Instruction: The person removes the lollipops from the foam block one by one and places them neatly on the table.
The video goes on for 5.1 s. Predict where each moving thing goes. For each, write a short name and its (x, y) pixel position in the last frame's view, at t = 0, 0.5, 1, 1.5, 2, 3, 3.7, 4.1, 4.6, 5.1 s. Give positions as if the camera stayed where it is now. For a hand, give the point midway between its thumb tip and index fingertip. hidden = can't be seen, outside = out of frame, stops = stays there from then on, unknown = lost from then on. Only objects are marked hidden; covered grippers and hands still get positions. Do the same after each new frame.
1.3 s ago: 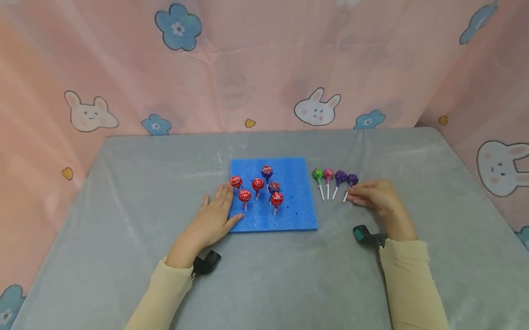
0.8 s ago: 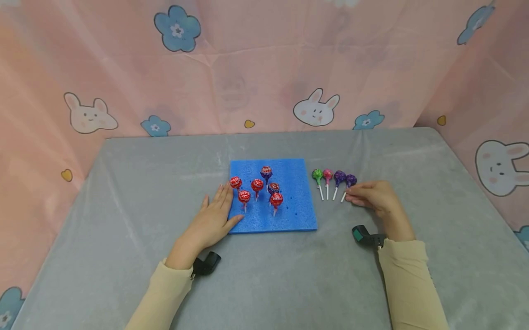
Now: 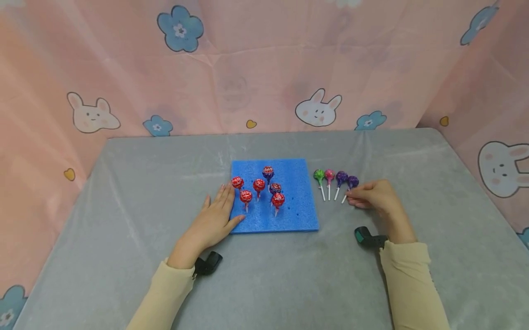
right hand: (353, 193) (353, 192) (362, 184) (366, 177) (359, 179) (360, 179) (360, 181) (364, 178) (365, 172) (336, 168)

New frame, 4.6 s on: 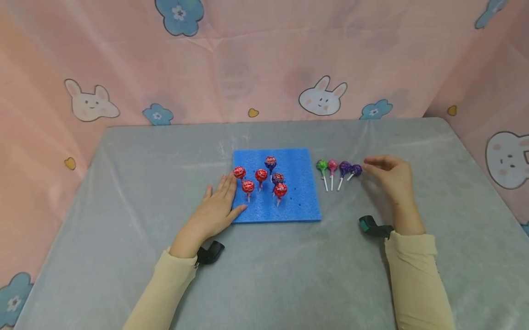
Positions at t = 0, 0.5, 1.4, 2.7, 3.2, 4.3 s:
purple lollipop: (270, 164) (270, 164) (270, 164) (271, 164) (273, 161) (291, 154)
right hand: (369, 162) (339, 158) (293, 156) (280, 162) (282, 159) (300, 151)

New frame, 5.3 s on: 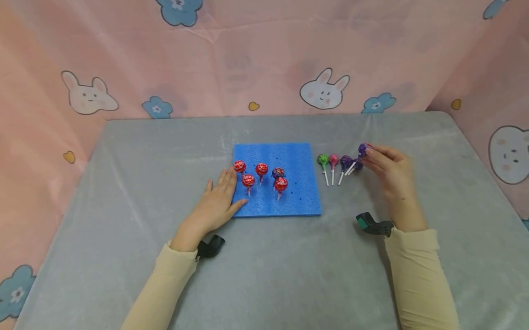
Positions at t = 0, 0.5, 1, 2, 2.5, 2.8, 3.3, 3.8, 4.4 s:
purple lollipop: (362, 152) (367, 161) (367, 168) (365, 171) (365, 172) (367, 173) (366, 172) (367, 178) (367, 178)
right hand: (373, 148) (378, 157) (380, 164) (376, 168) (379, 169) (379, 169) (378, 167) (381, 161) (366, 159)

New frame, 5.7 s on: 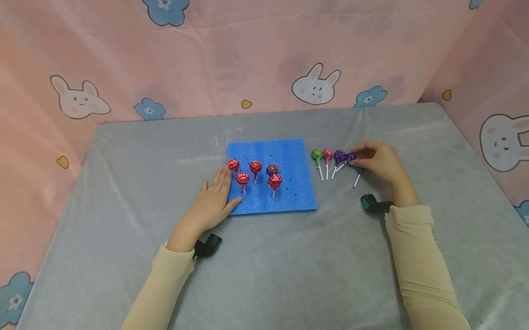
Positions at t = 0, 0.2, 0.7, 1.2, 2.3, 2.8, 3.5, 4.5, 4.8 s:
right hand: (357, 157) (358, 157) (356, 160) (356, 159) (368, 163) (367, 163) (360, 157) (358, 159) (357, 161)

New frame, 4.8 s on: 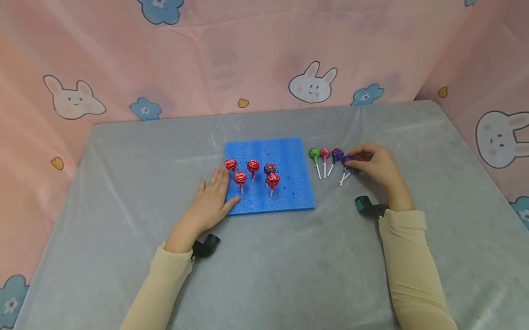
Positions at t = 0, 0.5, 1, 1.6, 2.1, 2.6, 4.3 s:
right hand: (354, 159) (354, 160) (357, 152) (326, 159) (298, 166) (291, 179) (280, 189)

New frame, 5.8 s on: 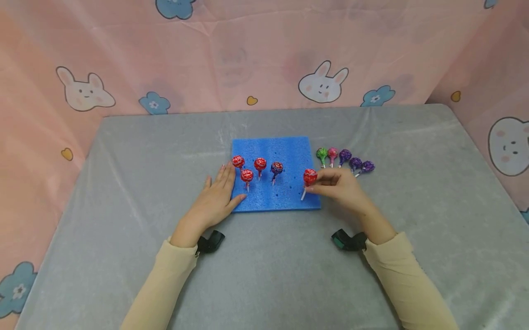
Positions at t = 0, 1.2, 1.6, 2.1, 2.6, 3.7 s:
red lollipop: (309, 180) (329, 183) (327, 184) (325, 183) (326, 183) (329, 188)
right hand: (315, 189) (337, 190) (337, 190) (337, 191) (339, 192) (320, 175)

